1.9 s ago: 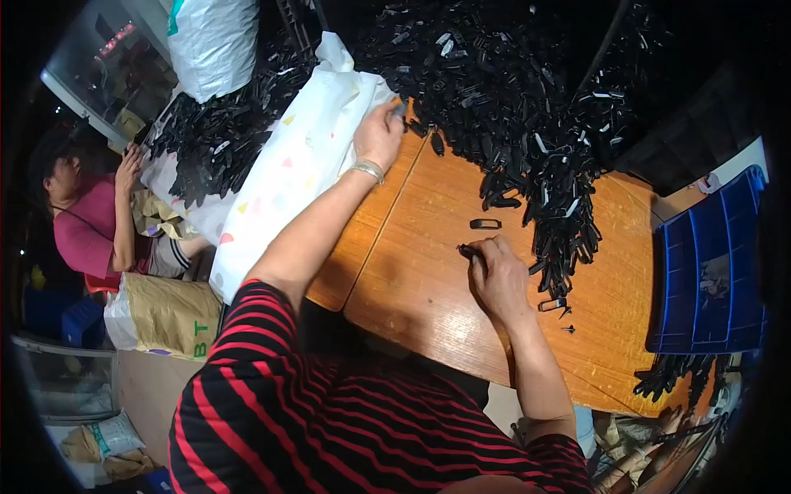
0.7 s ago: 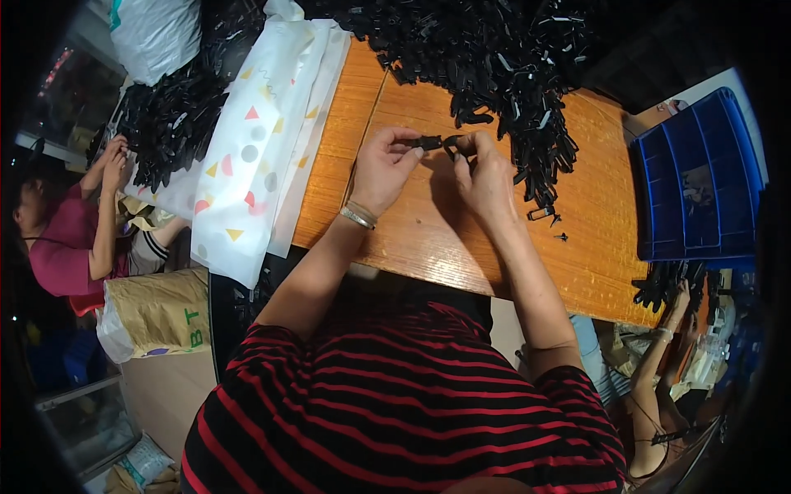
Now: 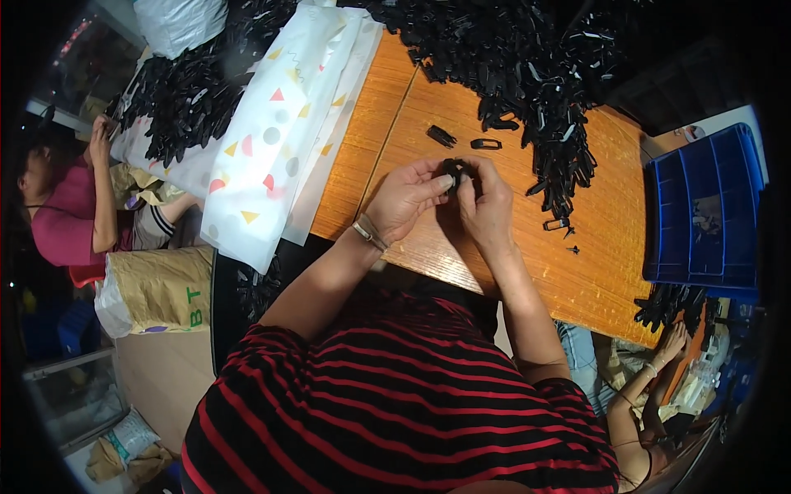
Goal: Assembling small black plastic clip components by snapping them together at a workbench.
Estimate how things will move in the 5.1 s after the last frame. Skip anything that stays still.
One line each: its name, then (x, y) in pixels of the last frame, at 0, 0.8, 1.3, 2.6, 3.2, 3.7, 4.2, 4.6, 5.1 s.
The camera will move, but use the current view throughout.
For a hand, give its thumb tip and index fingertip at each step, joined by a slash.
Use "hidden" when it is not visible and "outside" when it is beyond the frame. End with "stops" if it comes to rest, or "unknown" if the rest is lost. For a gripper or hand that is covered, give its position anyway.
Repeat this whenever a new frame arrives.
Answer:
black plastic clip frame: (459, 173) (450, 169) (442, 172) hidden hidden hidden hidden hidden hidden
black plastic clip body: (441, 136) (441, 136) (441, 136) (435, 127) (443, 143) (440, 155) (437, 174) hidden hidden
black plastic clip frame: (486, 144) (486, 144) (486, 144) (490, 149) (457, 151) (448, 160) (442, 178) hidden hidden
left hand: (442, 175)/(448, 161) (433, 168)/(436, 151) (435, 179)/(441, 159) (441, 131)/(433, 121) (442, 149)/(445, 132) (440, 154)/(450, 144) (443, 141)/(451, 164) (474, 106)/(493, 103) (451, 144)/(453, 127)
right hand: (463, 173)/(461, 158) (452, 179)/(456, 157) (441, 186)/(446, 164) (483, 153)/(494, 148) (457, 163)/(465, 150) (439, 174)/(461, 154) (440, 183)/(450, 162) (507, 133)/(508, 120) (498, 168)/(504, 160)

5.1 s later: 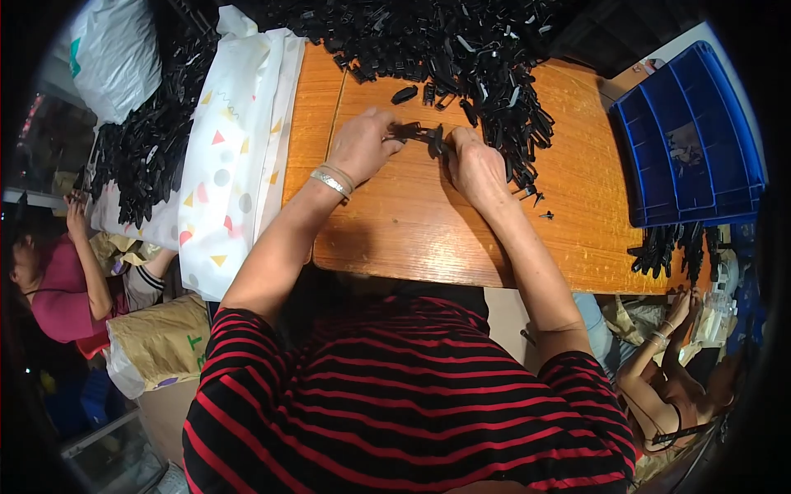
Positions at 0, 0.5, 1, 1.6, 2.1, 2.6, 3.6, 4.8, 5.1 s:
black plastic clip body: (400, 131) (407, 134) (413, 132) (411, 133) (396, 159) (320, 269) hidden hidden hidden
black plastic clip frame: hidden (443, 159) (425, 136) (422, 139) (403, 164) (322, 272) hidden hidden hidden
black plastic clip body: (404, 95) (404, 95) (404, 95) (404, 95) (404, 95) (404, 95) (405, 96) (423, 127) (411, 152)
black plastic clip frame: hidden hidden hidden hidden hidden (389, 147) (439, 183) (434, 135) (418, 157)
left hand: (397, 141)/(395, 123) (409, 139)/(400, 127) (414, 140)/(415, 133) (408, 141)/(409, 123) (391, 152)/(404, 145) (312, 242)/(326, 259) (398, 95)/(396, 89) (418, 140)/(421, 122) (410, 149)/(418, 140)
right hand: (451, 152)/(455, 143) (452, 162)/(457, 155) (427, 142)/(430, 123) (424, 148)/(431, 127) (400, 172)/(413, 147) (344, 258)/(345, 232) (418, 189)/(424, 175) (432, 144)/(438, 129) (411, 167)/(424, 142)

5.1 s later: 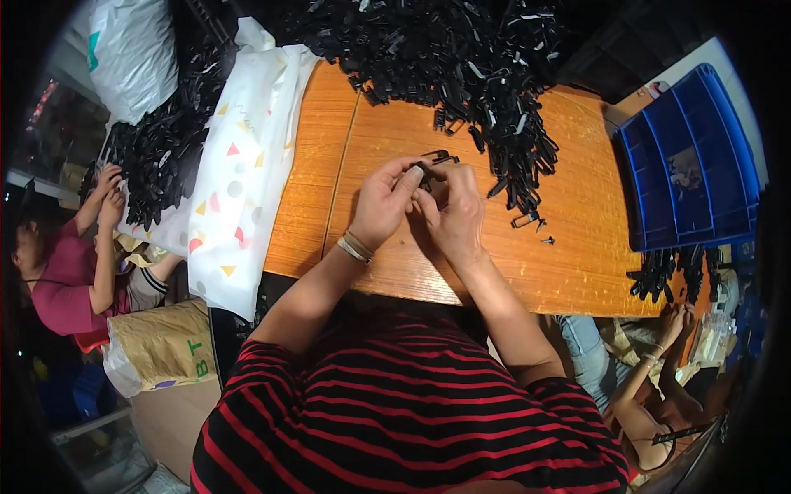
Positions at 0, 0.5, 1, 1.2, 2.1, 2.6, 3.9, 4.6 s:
black plastic clip frame: (435, 156) (435, 156) (421, 157) (422, 173) (415, 182) hidden (424, 202) (420, 150)
black plastic clip frame: (450, 161) (450, 161) hidden hidden (414, 145) (401, 172) hidden hidden
black plastic clip body: hidden hidden hidden (376, 110) (402, 143) (395, 167) hidden hidden
black plastic clip body: hidden hidden hidden hidden hidden hidden (344, 97) (409, 152)
left hand: (419, 171)/(427, 162) (400, 137)/(401, 152) (366, 101)/(370, 88) (370, 112)/(369, 99) (401, 150)/(404, 138) (399, 168)/(404, 154) (348, 103)/(333, 100) (403, 161)/(406, 150)
right hand: (419, 188)/(432, 165) (407, 187)/(417, 164) (434, 164)/(430, 149) (433, 179)/(432, 160) (420, 155)/(422, 140) (402, 183)/(411, 166) (424, 204)/(430, 192) (417, 156)/(425, 145)

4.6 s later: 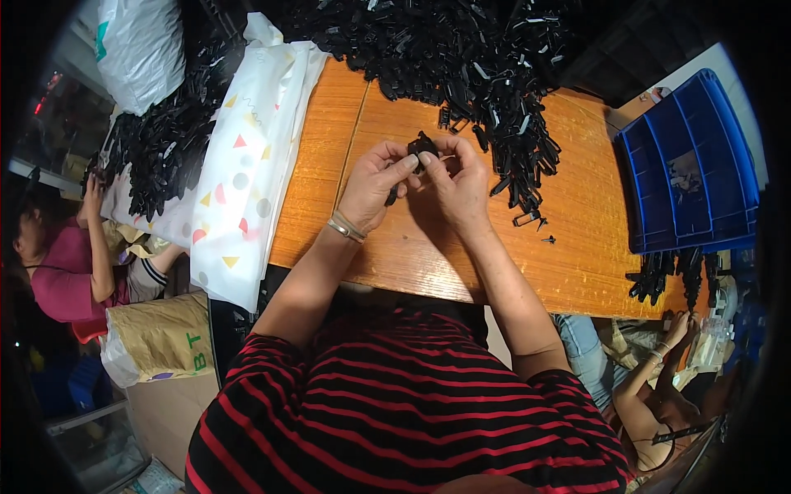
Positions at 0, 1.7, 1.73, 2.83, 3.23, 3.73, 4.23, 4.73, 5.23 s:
black plastic clip frame: (428, 148) (310, 285) (310, 285) hidden hidden hidden hidden hidden hidden
black plastic clip body: (417, 149) (307, 287) (307, 287) hidden hidden hidden hidden hidden hidden
black plastic clip body: hidden hidden hidden (399, 125) (403, 130) (396, 155) (410, 158) (408, 189) hidden
black plastic clip frame: hidden hidden hidden (409, 162) (428, 178) (442, 183) (419, 162) (411, 194) hidden
left hand: (411, 158)/(414, 148) (321, 248)/(324, 266) (309, 266)/(309, 282) (397, 128)/(387, 119) (399, 134)/(392, 126) (395, 158)/(397, 149) (409, 167)/(411, 151) (402, 173)/(416, 181) (417, 146)/(417, 162)
right hand: (424, 154)/(432, 144) (387, 197)/(395, 175) (403, 175)/(410, 157) (414, 172)/(420, 156) (432, 180)/(436, 173) (441, 188)/(449, 176) (422, 171)/(428, 158) (399, 202)/(412, 174) (494, 202)/(497, 187)

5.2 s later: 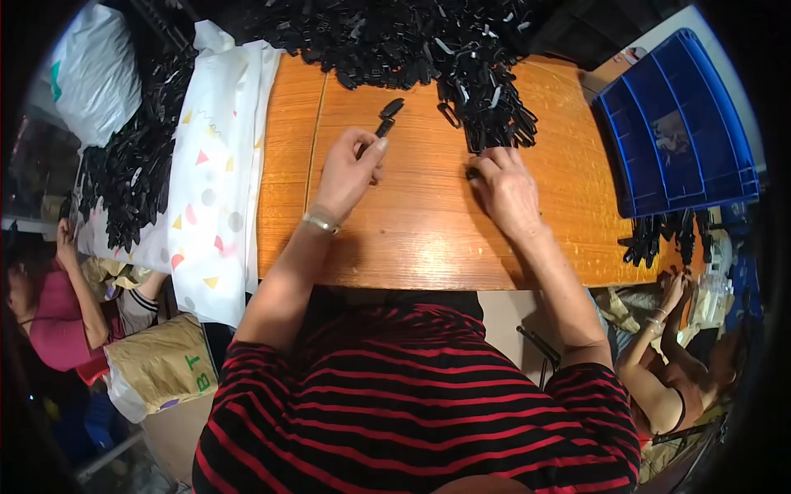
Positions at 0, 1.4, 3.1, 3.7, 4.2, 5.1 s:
black plastic clip body: (383, 128) (398, 139) hidden hidden hidden hidden
black plastic clip frame: (473, 174) (410, 144) hidden hidden hidden hidden
black plastic clip body: (392, 109) (392, 109) (373, 119) (384, 129) (383, 137) (373, 204)
black plastic clip frame: (449, 115) (449, 115) (411, 144) (406, 124) (393, 142) (377, 209)
left hand: (381, 133)/(384, 150) (394, 145)/(395, 131) (368, 122)/(362, 113) (382, 130)/(383, 122) (380, 143)/(380, 126) (368, 191)/(381, 192)
right hand: (471, 180)/(472, 164) (413, 152)/(417, 135) (420, 135)/(412, 121) (406, 136)/(414, 124) (394, 149)/(400, 137) (363, 218)/(369, 178)

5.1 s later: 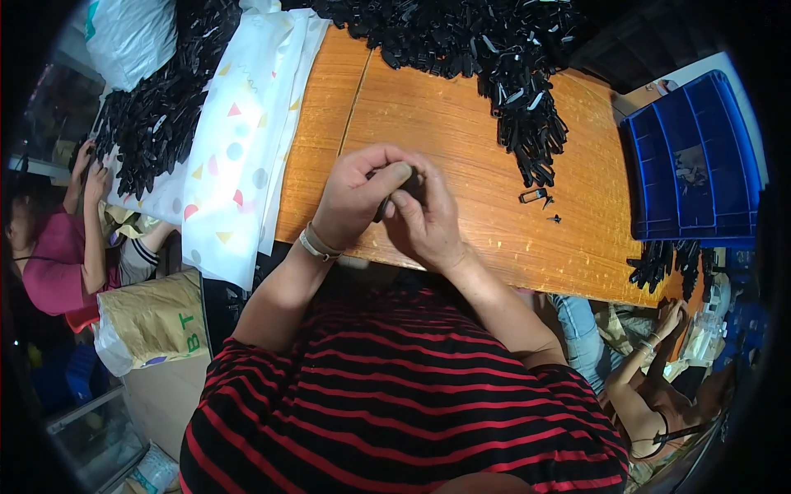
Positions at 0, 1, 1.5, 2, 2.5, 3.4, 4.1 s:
black plastic clip body: hidden hidden (428, 108) (427, 105) (411, 117) (422, 143) (415, 158)
black plastic clip frame: hidden hidden hidden (447, 156) (453, 173) (435, 141) (424, 162)
left hand: (403, 166)/(415, 170) (274, 312)/(267, 302) (372, 233)/(372, 226) (413, 117)/(419, 101) (407, 122)/(403, 112) (419, 146)/(423, 129) (418, 163)/(425, 154)
right hand: (392, 194)/(404, 156) (496, 89)/(490, 71) (466, 115)/(463, 99) (447, 164)/(453, 156) (461, 171)/(472, 172) (438, 150)/(443, 135) (414, 173)/(433, 147)

